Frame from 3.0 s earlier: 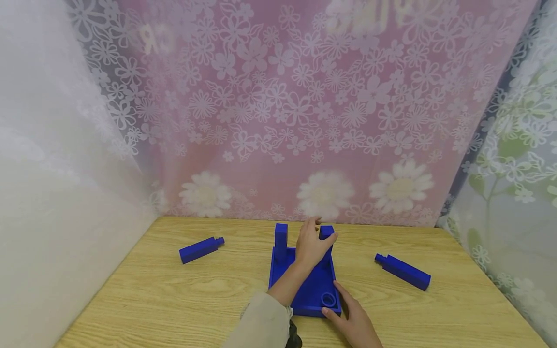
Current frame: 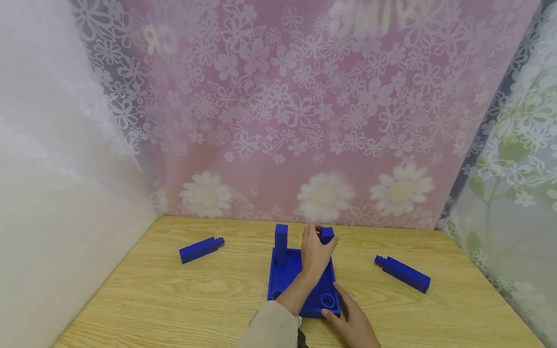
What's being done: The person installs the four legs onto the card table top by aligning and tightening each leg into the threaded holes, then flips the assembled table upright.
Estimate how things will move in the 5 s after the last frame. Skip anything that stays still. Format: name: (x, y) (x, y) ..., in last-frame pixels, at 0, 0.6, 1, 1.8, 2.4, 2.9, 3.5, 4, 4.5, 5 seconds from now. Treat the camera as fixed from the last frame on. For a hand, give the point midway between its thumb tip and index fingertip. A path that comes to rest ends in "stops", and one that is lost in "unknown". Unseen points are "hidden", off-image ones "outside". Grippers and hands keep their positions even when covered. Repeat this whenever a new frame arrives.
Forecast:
left hand: (336, 231) (337, 230) (334, 231) (336, 233) (335, 233) (334, 229) (292, 212) (235, 215) (205, 238) (200, 248)

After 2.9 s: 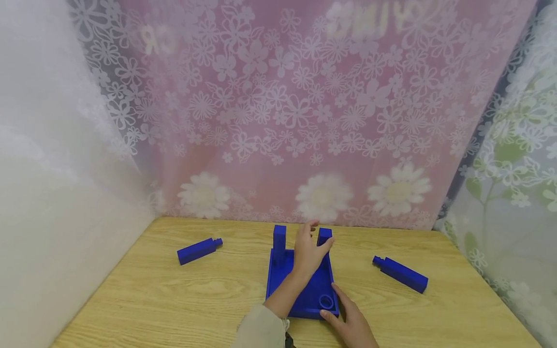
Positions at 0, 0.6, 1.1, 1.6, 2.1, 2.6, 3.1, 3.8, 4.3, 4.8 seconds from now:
blue table leg: (198, 251) (198, 251) (198, 251) (201, 248) (199, 248) (201, 246) (212, 244) (223, 252) (232, 261) (242, 274)
left hand: (332, 229) (290, 213) (233, 216) (203, 239) (198, 249) (202, 248) (213, 245) (223, 252) (232, 261) (241, 271)

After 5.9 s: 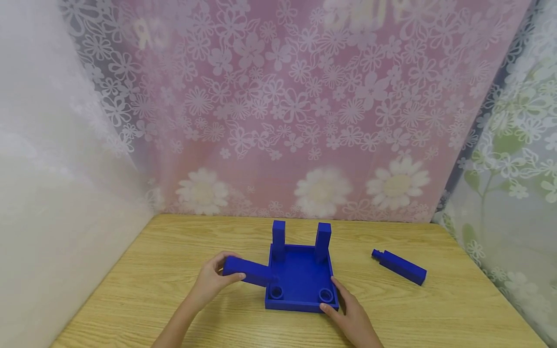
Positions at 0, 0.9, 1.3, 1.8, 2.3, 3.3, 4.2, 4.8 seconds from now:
blue table leg: (250, 272) (263, 274) (269, 275) (275, 277) stops
left hand: (250, 265) (271, 265) (283, 266) (290, 269) (292, 263) (283, 262) stops

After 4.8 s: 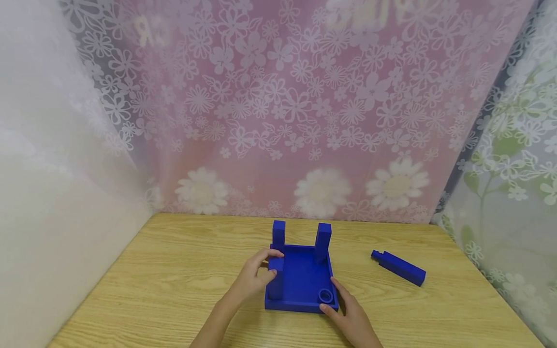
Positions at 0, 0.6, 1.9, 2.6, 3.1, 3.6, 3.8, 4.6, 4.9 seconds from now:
left hand: (286, 262) (286, 263) (286, 261) (286, 262) (286, 266) (285, 268) (285, 268) (280, 276) (279, 283)

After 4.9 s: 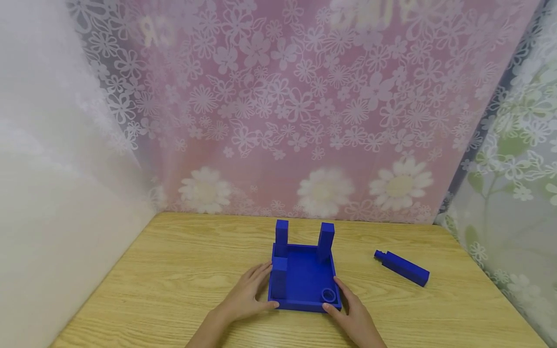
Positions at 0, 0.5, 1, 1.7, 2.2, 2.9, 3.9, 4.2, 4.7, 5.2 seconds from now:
blue table leg: (404, 268) (404, 268) (404, 268) (402, 266) (401, 265) (393, 261) (374, 266) (366, 270) (357, 279) (353, 286)

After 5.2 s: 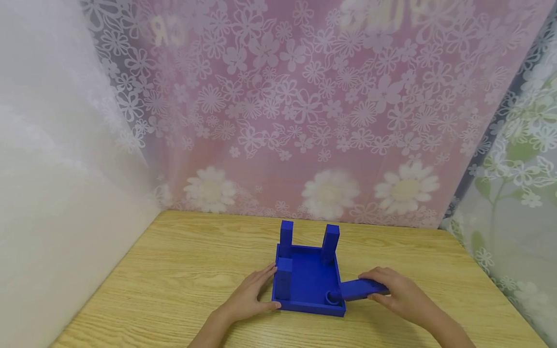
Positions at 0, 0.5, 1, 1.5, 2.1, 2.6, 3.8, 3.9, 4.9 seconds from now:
blue table leg: (359, 289) (357, 290) (352, 287) (345, 285) (339, 284) stops
right hand: (368, 287) (365, 289) (358, 279) (347, 272) (345, 266) (350, 265) (343, 268) stops

